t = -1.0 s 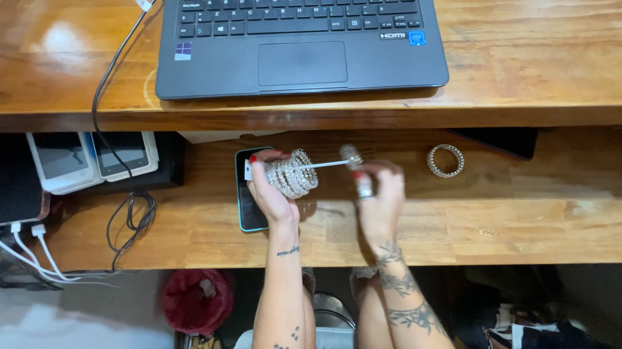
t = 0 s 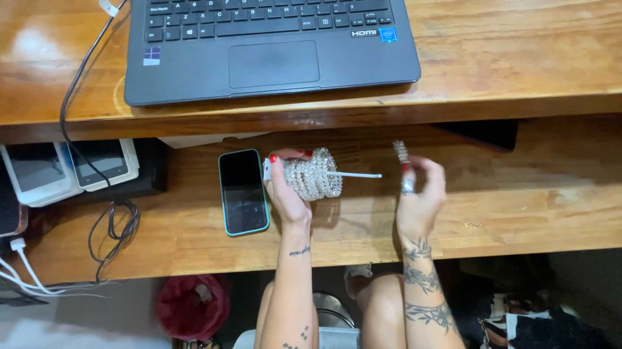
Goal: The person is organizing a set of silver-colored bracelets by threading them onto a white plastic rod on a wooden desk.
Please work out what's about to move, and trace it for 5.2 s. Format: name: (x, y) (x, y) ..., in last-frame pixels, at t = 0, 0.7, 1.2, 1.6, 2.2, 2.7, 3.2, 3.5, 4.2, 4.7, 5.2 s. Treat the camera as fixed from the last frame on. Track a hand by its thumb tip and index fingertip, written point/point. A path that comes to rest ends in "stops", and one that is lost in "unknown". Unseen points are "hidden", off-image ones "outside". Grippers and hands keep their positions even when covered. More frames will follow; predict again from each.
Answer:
white plastic rod with stacked silver bracelets: (313, 175) (306, 175) (299, 174) (304, 175) (312, 179) (308, 177) (309, 180) (307, 178) (301, 175) (312, 184) (305, 181)
silver beaded bracelet: (401, 155) (384, 162) (372, 167) (340, 174) (344, 181) (402, 166) (397, 165) stops
silver beaded bracelet: hidden hidden hidden hidden hidden hidden (334, 185) (377, 182) (362, 164) (355, 153) (355, 153)
silver beaded bracelet: hidden hidden hidden hidden hidden hidden hidden hidden hidden (330, 185) (362, 184)
left hand: (272, 159)/(293, 156) (266, 159)/(289, 155) (260, 158)/(280, 154) (271, 159)/(290, 157) (276, 157)/(299, 157) (276, 159)/(295, 157) (277, 157)/(299, 157) (278, 157)/(298, 155) (266, 155)/(286, 155) (289, 155)/(309, 158) (278, 153)/(300, 155)
right hand: (407, 170)/(413, 156) (338, 193)/(350, 170) (372, 184)/(365, 172) (368, 194)/(377, 189) (332, 204)/(353, 157) (383, 175)/(421, 148) (329, 207)/(340, 166) (377, 184)/(371, 174) (362, 188)/(357, 171) (317, 214)/(338, 162) (362, 195)/(367, 190)

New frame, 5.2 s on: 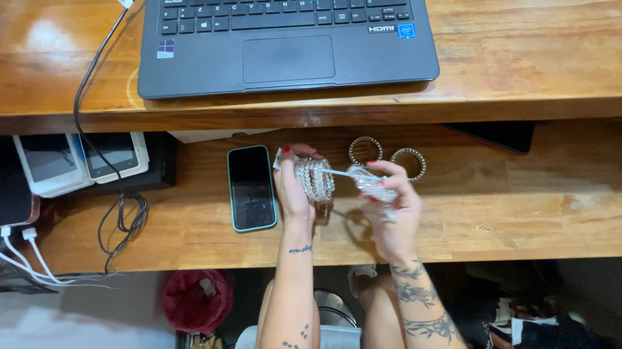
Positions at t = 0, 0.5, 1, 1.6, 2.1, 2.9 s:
white plastic rod with stacked silver bracelets: (313, 178) (309, 175) (319, 182) (300, 178) (279, 179) (308, 178)
silver beaded bracelet: (372, 183) (459, 166) (443, 161) stops
silver beaded bracelet: hidden hidden (329, 185) (385, 174) (318, 159) (318, 159)
silver beaded bracelet: hidden hidden hidden (305, 182) (284, 181) (335, 179)
left hand: (287, 149)/(309, 152) (281, 149)/(302, 151) (294, 153)/(316, 155) (275, 154)/(295, 153) (247, 159)/(268, 154) (292, 154)/(314, 158)
right hand: (371, 194)/(376, 190) (413, 172)/(438, 160) (326, 210)/(351, 162) (364, 189)/(403, 158) (322, 183)/(346, 151) (331, 201)/(343, 160)

